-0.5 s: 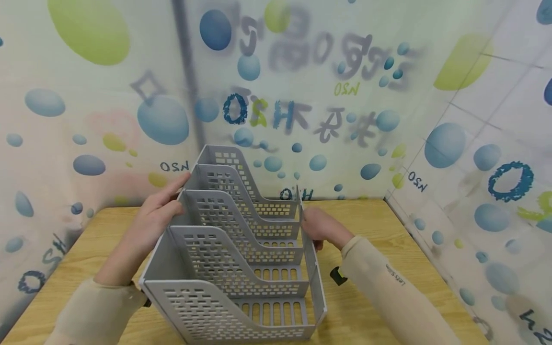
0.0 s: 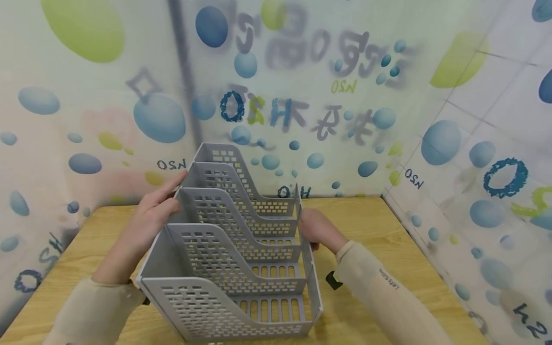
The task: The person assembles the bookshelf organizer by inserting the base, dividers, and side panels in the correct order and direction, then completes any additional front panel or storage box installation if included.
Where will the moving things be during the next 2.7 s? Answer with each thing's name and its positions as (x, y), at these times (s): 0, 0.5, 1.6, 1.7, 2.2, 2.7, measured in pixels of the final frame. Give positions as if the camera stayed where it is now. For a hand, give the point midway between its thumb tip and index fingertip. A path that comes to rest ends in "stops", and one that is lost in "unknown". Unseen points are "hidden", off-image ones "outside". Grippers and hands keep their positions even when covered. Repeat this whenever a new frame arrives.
left hand: (178, 185) (179, 186) (178, 186) (179, 185) (166, 221) (167, 200)
right hand: (299, 232) (289, 215) (279, 219) (281, 218) (293, 213) (305, 208)

